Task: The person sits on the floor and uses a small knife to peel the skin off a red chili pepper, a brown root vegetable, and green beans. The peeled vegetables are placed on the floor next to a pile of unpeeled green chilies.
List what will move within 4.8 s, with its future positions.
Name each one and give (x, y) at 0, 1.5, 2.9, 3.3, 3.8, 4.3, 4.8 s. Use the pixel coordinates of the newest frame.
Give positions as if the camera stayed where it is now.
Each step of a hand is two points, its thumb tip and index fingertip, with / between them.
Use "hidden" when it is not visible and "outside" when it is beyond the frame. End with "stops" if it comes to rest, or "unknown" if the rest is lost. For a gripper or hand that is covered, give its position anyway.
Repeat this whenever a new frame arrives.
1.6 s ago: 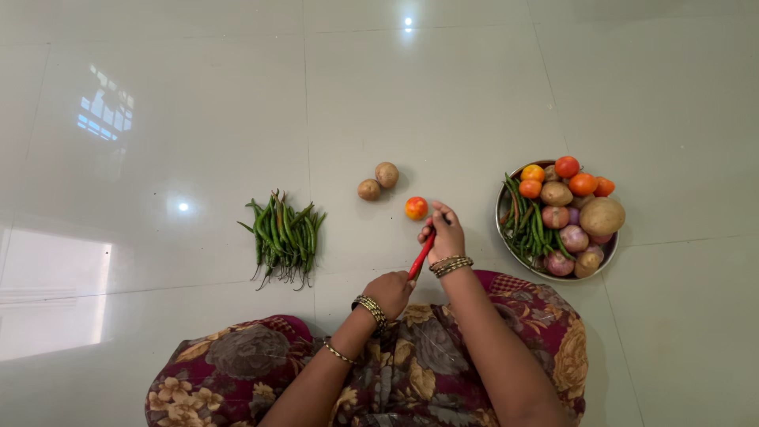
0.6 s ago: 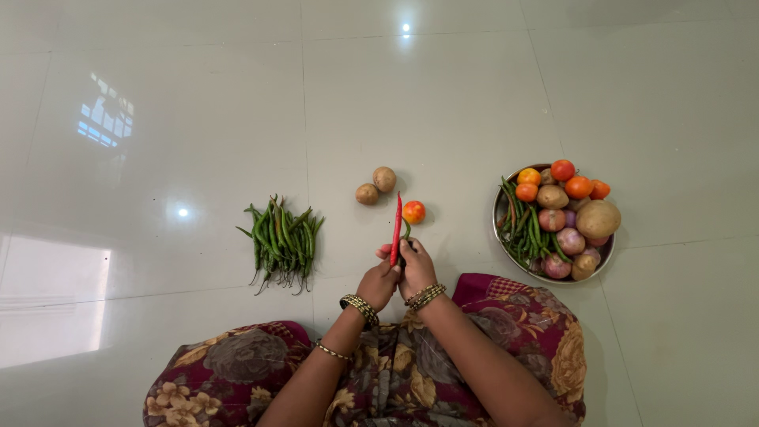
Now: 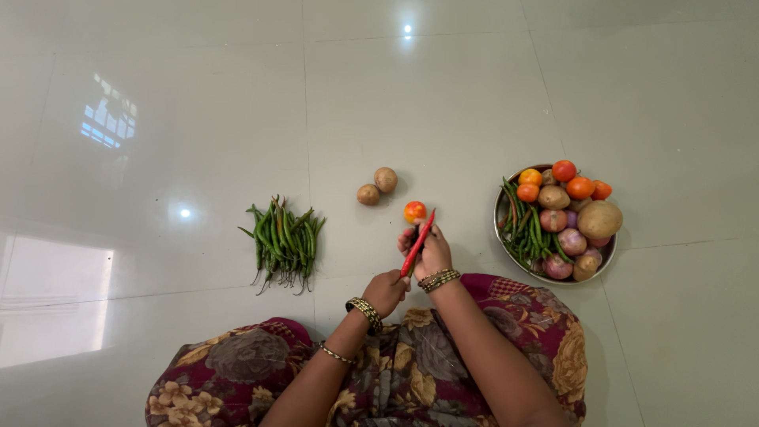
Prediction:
red and green chili pair: (417, 246) (410, 244) (418, 254) (391, 229) (405, 237) (418, 255) (395, 234)
small black cloth: (421, 234) (432, 234) (436, 226) (403, 249) (408, 244) (440, 225) (393, 255)
left hand: (407, 277)/(405, 290) (402, 275)/(396, 284) (408, 282)/(399, 287) (386, 260)/(385, 273) (398, 272)/(392, 275) (409, 281)/(400, 287) (390, 262)/(391, 277)
right hand: (423, 223)/(419, 222) (431, 218)/(426, 220) (428, 217)/(424, 211) (400, 237)/(395, 235) (395, 240)/(394, 235) (432, 214)/(426, 215) (411, 235)/(380, 246)

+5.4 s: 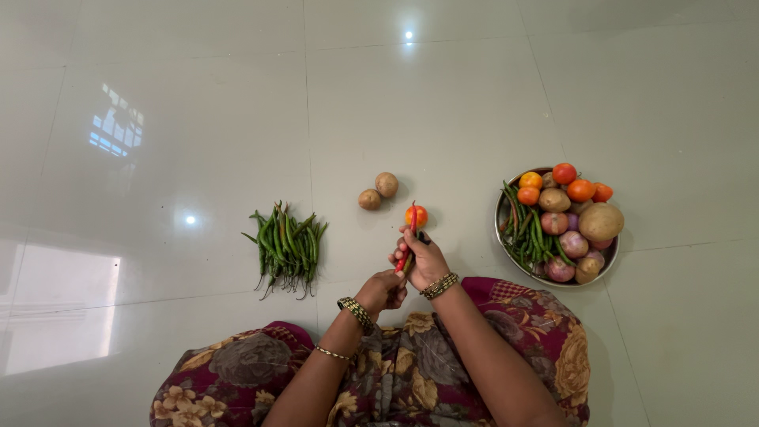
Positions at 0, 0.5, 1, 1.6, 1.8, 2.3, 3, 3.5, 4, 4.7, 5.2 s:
red and green chili pair: (409, 247) (418, 255) (396, 234) (401, 235) (407, 241) (412, 256) (394, 235) (407, 244) (415, 254) (408, 241) (420, 259)
small black cloth: (419, 238) (440, 226) (399, 261) (406, 249) (412, 244) (423, 237) (402, 251) (412, 244) (427, 239) (410, 248) (440, 227)
left hand: (401, 271)/(398, 285) (406, 278)/(402, 290) (392, 266)/(394, 280) (397, 274)/(398, 284) (405, 276)/(400, 288) (409, 281)/(400, 291) (391, 267)/(390, 279) (401, 278)/(396, 283) (406, 278)/(399, 288) (399, 280)/(393, 282) (412, 284)/(403, 291)
right hand: (407, 230)/(403, 231) (433, 214)/(428, 218) (410, 239)/(389, 246) (394, 247)/(392, 238) (401, 240)/(399, 232) (414, 231)/(411, 226) (398, 243)/(395, 235) (400, 240)/(401, 231) (440, 220)/(430, 218) (397, 244)/(397, 235) (433, 217)/(429, 219)

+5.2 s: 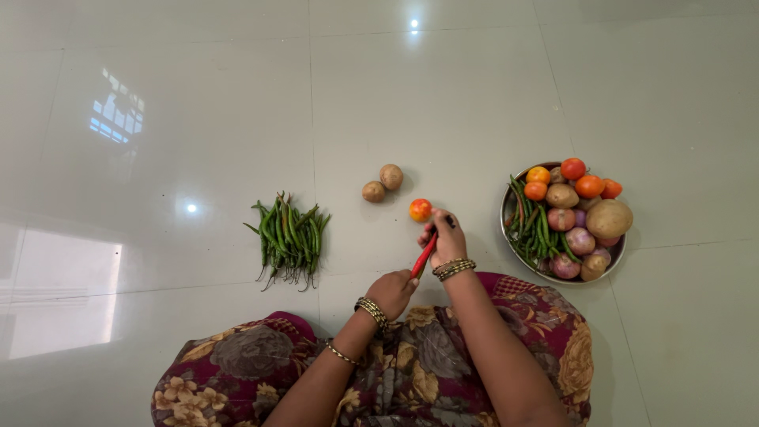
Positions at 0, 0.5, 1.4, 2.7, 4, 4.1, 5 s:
red and green chili pair: (425, 254) (394, 227) (414, 243) (404, 227) (423, 250) (421, 243) (418, 240)
small black cloth: (446, 222) (396, 247) (429, 228) (408, 244) (441, 224) (433, 234) (429, 232)
left hand: (416, 278)/(408, 285) (390, 256)/(392, 267) (404, 262)/(401, 279) (399, 264)/(401, 275) (413, 276)/(404, 284) stops
right hand: (439, 211)/(435, 213) (387, 243)/(376, 245) (420, 215)/(414, 220) (394, 239)/(393, 234) (444, 214)/(436, 212) (446, 215)/(435, 212) (417, 224)/(415, 222)

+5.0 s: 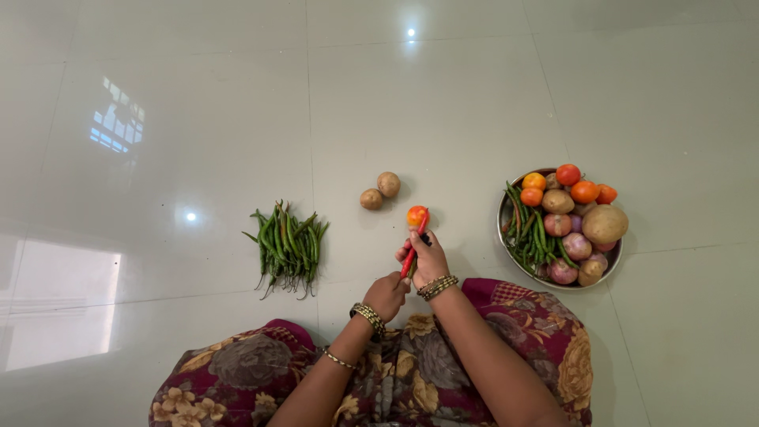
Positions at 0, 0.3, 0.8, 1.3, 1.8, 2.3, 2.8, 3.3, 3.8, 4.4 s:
red and green chili pair: (414, 248) (409, 247) (385, 229) (400, 238) (404, 241) (400, 236) (415, 255) (396, 236) (405, 238) (419, 250)
small black cloth: (425, 240) (417, 241) (388, 257) (407, 246) (419, 242) (407, 248) (428, 234) (398, 257) (411, 243) (432, 237)
left hand: (407, 280)/(402, 292) (404, 277)/(404, 287) (385, 269)/(387, 262) (402, 275)/(397, 281) (400, 271)/(402, 283) (400, 270)/(399, 283) (410, 278)/(403, 291) (393, 267)/(399, 273) (400, 268)/(400, 283) (411, 278)/(406, 293)
right hand: (413, 232)/(411, 230) (405, 234)/(402, 232) (391, 250)/(385, 239) (407, 240)/(400, 243) (428, 224)/(420, 227) (393, 243)/(393, 246) (420, 226)/(415, 227) (387, 252)/(380, 259) (396, 237)/(397, 241) (441, 215)/(432, 219)

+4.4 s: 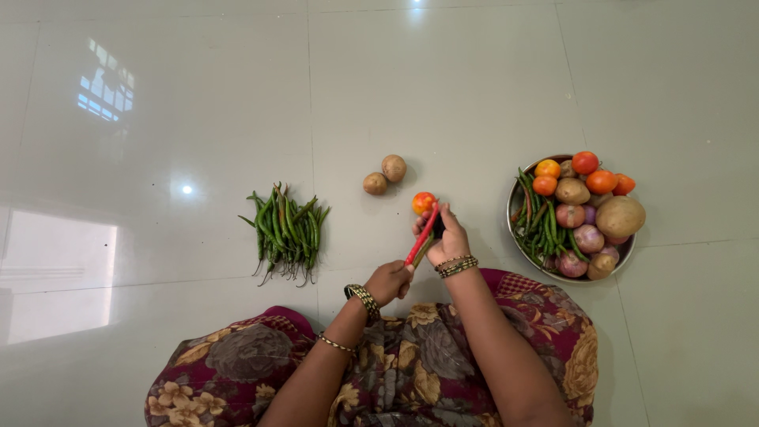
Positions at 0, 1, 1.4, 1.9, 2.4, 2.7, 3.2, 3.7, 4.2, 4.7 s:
red and green chili pair: (422, 238) (413, 234) (419, 242) (401, 220) (404, 222) (415, 240) (414, 229) (407, 220) (418, 241) (413, 231)
small black cloth: (436, 225) (422, 227) (437, 220) (402, 250) (410, 235) (429, 223) (426, 228) (413, 235) (434, 221) (425, 231)
left hand: (413, 266)/(407, 282) (405, 260)/(401, 277) (411, 264)/(402, 276) (394, 253)/(394, 265) (399, 255)/(397, 268) (408, 262)/(401, 276) (407, 258)/(404, 273) (400, 253)/(400, 269) (409, 262)/(405, 278) (405, 259)/(400, 275)
right hand: (447, 203)/(436, 207) (412, 219)/(410, 220) (432, 209)/(429, 210) (395, 225)/(392, 228) (397, 229)/(395, 230) (418, 216)/(414, 215) (443, 203)/(421, 211) (398, 227)/(395, 228) (423, 211)/(422, 211) (434, 205)/(422, 206)

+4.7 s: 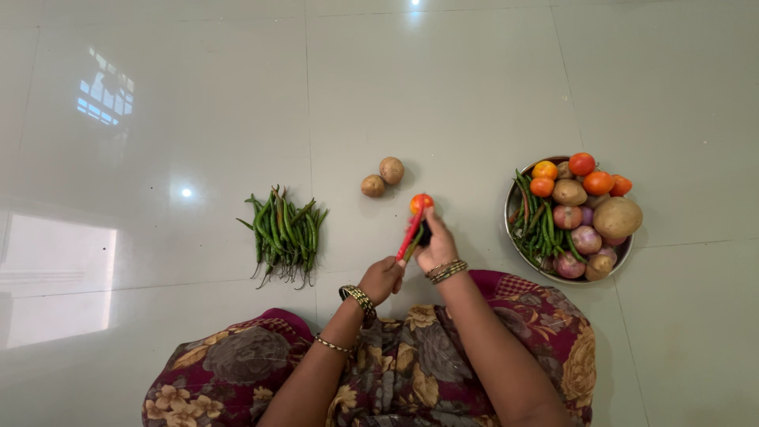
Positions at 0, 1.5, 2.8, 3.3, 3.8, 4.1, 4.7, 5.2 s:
red and green chili pair: (412, 234) (274, 207) (280, 213) stops
small black cloth: (423, 234) (416, 257) (545, 206) (560, 220) (579, 238) (475, 243) (416, 248) (416, 243)
brownish-green chili pair: (527, 209) (527, 209) (527, 209) (540, 203) (601, 214) (475, 215) (398, 239) (406, 237)
left hand: (404, 261)/(399, 277) (297, 231)/(272, 233) (405, 309)/(387, 302) (398, 317)/(381, 310) (406, 305)/(392, 297) (411, 262)/(408, 251) (389, 247)/(393, 244) (396, 259)/(399, 238)
right hand: (432, 208)/(420, 208) (406, 246)/(403, 246) (540, 207)/(541, 203) (539, 211)/(553, 206) (585, 217)/(588, 210) (470, 223)/(465, 219) (399, 249)/(398, 246) (401, 240)/(402, 243)

